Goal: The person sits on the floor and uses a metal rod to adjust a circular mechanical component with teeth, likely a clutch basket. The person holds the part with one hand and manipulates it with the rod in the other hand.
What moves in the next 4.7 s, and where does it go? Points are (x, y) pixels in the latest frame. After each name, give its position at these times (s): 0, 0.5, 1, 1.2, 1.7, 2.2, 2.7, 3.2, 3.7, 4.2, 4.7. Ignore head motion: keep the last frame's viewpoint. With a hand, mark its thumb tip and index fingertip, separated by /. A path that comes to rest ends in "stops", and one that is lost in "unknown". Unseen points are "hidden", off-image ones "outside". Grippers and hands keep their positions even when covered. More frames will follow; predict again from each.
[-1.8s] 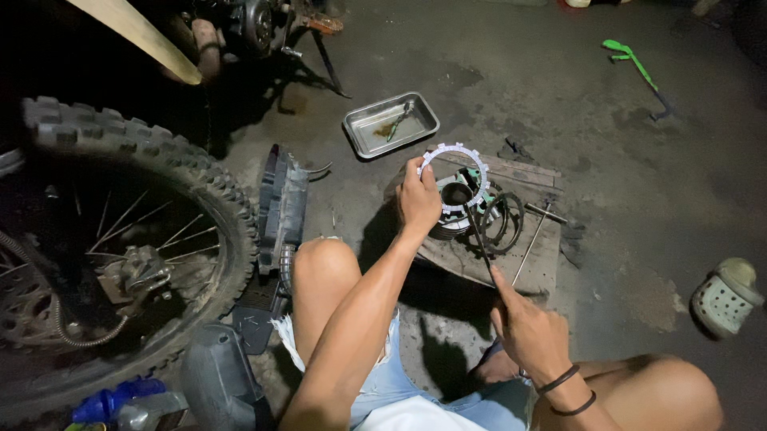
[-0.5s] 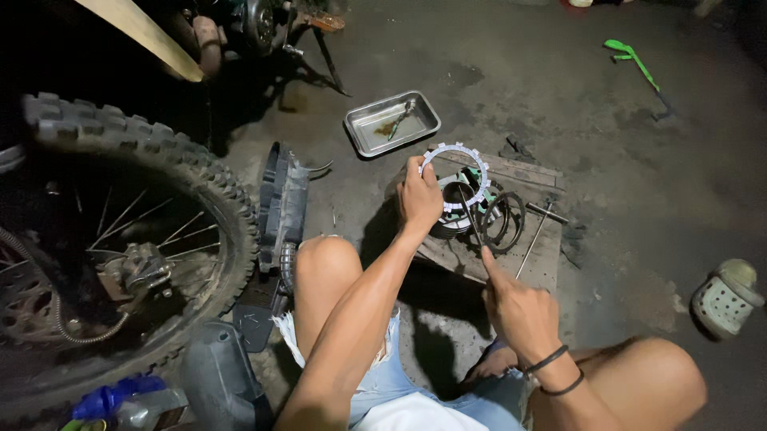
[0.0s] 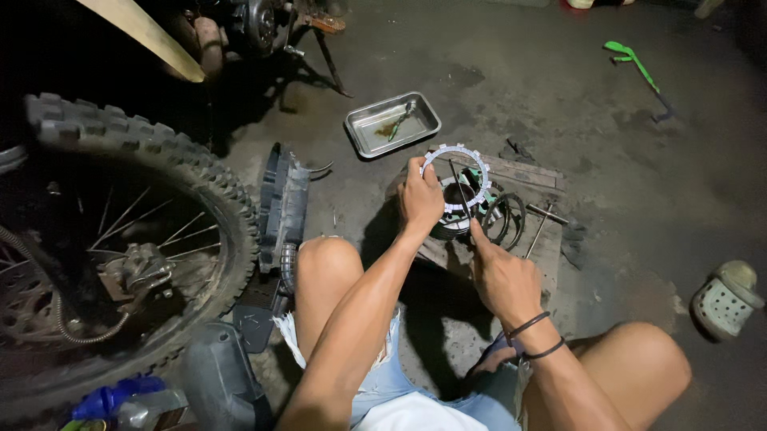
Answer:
dark metal rod file: (461, 194) (477, 227) (496, 235) (495, 222) (488, 225) (477, 221) (475, 219) (470, 213) (471, 213) (468, 209) (465, 199)
right hand: (481, 261)/(469, 223) (499, 302)/(493, 262) (513, 295)/(510, 254) (505, 269)/(504, 240) (498, 277)/(494, 236) (492, 286)/(486, 242) (494, 286)/(484, 238) (488, 277)/(479, 231) (489, 280)/(480, 232) (486, 271)/(476, 227) (486, 259)/(472, 215)

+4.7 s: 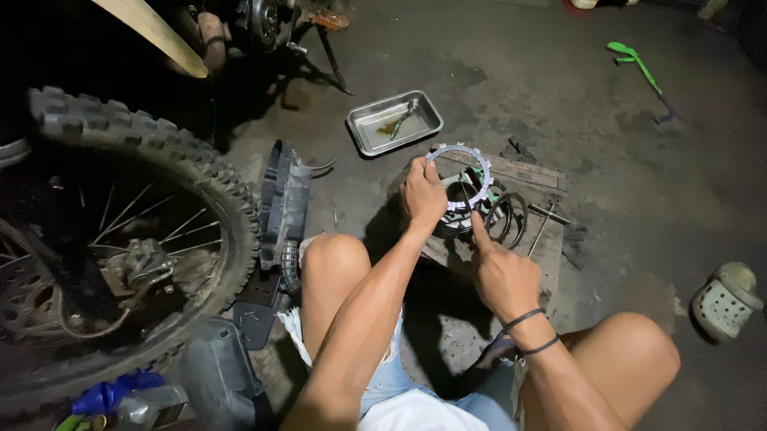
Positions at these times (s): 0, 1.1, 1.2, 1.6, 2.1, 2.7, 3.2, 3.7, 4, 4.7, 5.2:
dark metal rod file: (467, 199) (478, 222) (478, 222) (478, 221) (474, 213) stops
right hand: (488, 258)/(475, 214) (493, 290)/(485, 246) (494, 287)/(486, 245) (494, 284)/(486, 240) (491, 275)/(482, 229) (494, 287)/(487, 241) (492, 279)/(485, 236) (489, 276)/(482, 231) (489, 276)/(482, 232) (492, 282)/(487, 238) (486, 272)/(481, 229)

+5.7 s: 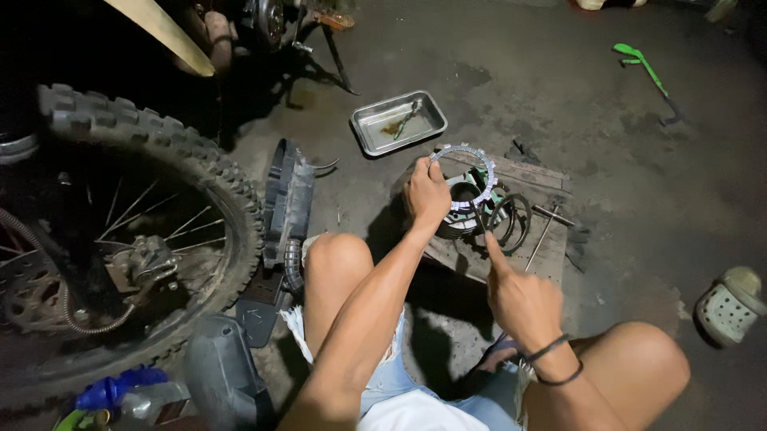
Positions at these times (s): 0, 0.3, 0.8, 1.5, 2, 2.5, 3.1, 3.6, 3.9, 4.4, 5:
dark metal rod file: (479, 217) (477, 214) (479, 217) (478, 211) (500, 233) (486, 229) (482, 220) (486, 229) (482, 221) (483, 224) (487, 229)
right hand: (494, 282)/(487, 236) (491, 274)/(485, 231) (496, 281)/(488, 237) (490, 269)/(485, 229) (509, 281)/(504, 239) (503, 290)/(499, 251) (497, 277)/(492, 240) (499, 290)/(497, 250) (496, 278)/(493, 241) (499, 283)/(495, 243) (504, 294)/(498, 251)

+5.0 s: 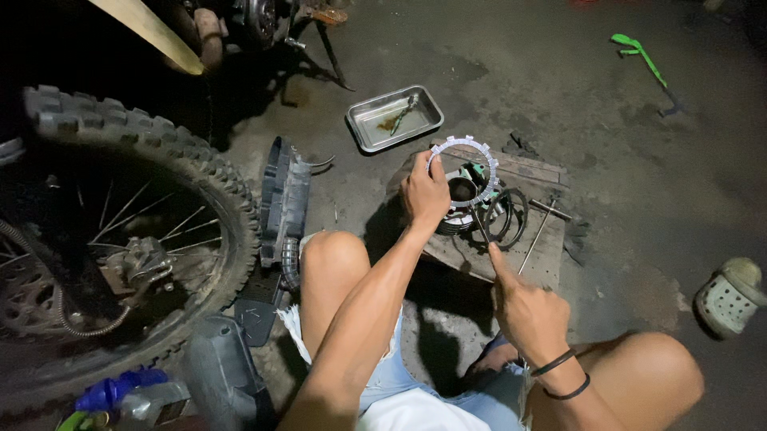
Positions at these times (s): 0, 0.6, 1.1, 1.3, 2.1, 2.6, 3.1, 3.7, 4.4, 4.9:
silver toothed clutch plate ring: (463, 171) (463, 171) (462, 171) (462, 171) (461, 171) (460, 169) (441, 183) (444, 167) (450, 186) (454, 195)
dark metal rod file: (483, 225) (477, 215) (482, 225) (477, 215) (477, 216) (494, 229) (505, 235) (513, 228) (493, 230) (499, 225)
left hand: (435, 159)/(435, 157) (434, 159)/(435, 157) (434, 160)/(437, 161) (434, 160)/(434, 159) (434, 159)/(436, 163) (431, 160)/(432, 161) (418, 174)/(417, 173) (421, 169)/(424, 170) (454, 178)/(421, 165) (482, 180)/(456, 155)
right hand: (501, 290)/(494, 247) (493, 277)/(483, 232) (494, 289)/(493, 247) (492, 279)/(483, 235) (489, 274)/(488, 236) (504, 287)/(506, 244) (515, 278)/(513, 244) (519, 268)/(519, 235) (506, 277)/(503, 243) (511, 274)/(507, 239)

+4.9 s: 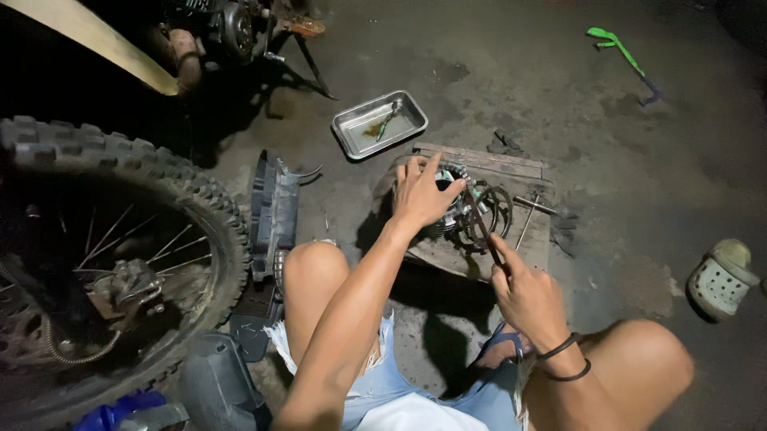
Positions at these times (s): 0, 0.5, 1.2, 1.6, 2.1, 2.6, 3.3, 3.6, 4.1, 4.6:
dark metal rod file: (483, 224) (494, 225) (472, 219) (472, 219) (473, 216) (466, 202) (465, 195) stops
left hand: (464, 181)/(438, 157) (466, 184)/(434, 170) (439, 176)/(411, 185) (439, 178)/(410, 185) (442, 180)/(418, 190) stops
right hand: (498, 272)/(492, 238) (505, 268)/(502, 233) (492, 284)/(489, 244) (492, 286)/(488, 245) (494, 281)/(485, 240) (489, 269)/(480, 227) stops

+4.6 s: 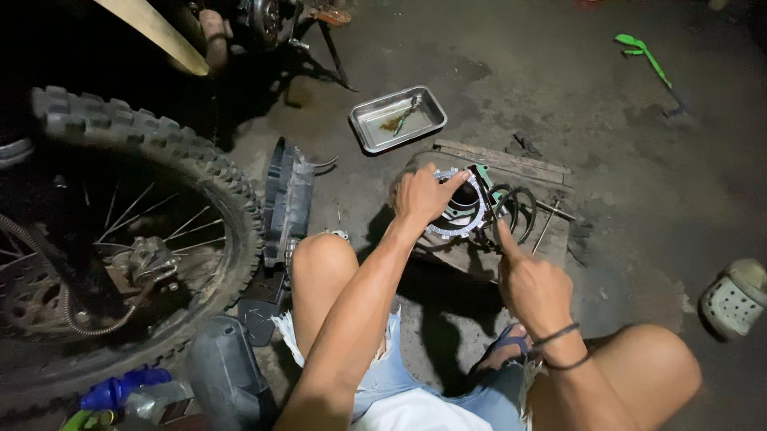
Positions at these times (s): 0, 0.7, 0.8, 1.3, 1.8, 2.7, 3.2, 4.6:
dark metal rod file: (488, 194) (491, 205) (490, 207) (492, 204) (491, 197) (488, 195) (493, 205) (501, 207)

